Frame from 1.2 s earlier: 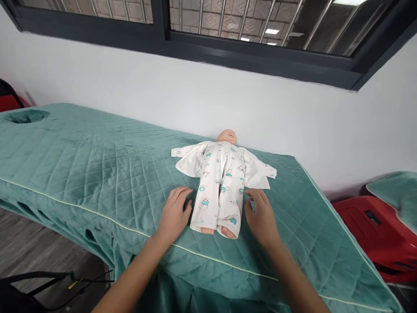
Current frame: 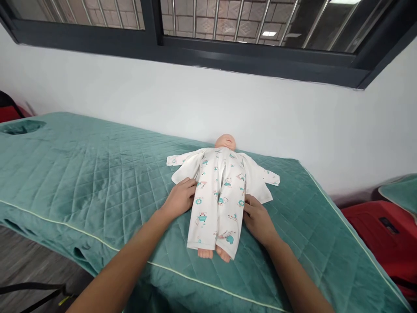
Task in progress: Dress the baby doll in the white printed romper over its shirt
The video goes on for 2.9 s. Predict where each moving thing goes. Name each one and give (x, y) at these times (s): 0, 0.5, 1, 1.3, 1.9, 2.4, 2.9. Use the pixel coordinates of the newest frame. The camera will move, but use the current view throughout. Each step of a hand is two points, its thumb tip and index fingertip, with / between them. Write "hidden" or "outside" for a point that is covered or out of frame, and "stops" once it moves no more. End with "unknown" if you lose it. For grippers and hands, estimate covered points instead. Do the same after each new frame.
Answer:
left hand: (197, 191)/(197, 196) (179, 173)/(172, 171) (202, 154)/(200, 162) (210, 150)/(210, 156) (220, 146)/(218, 149) (225, 148)/(225, 148) (224, 149)/(224, 149)
right hand: (241, 208)/(231, 207) (266, 192)/(270, 192) unknown

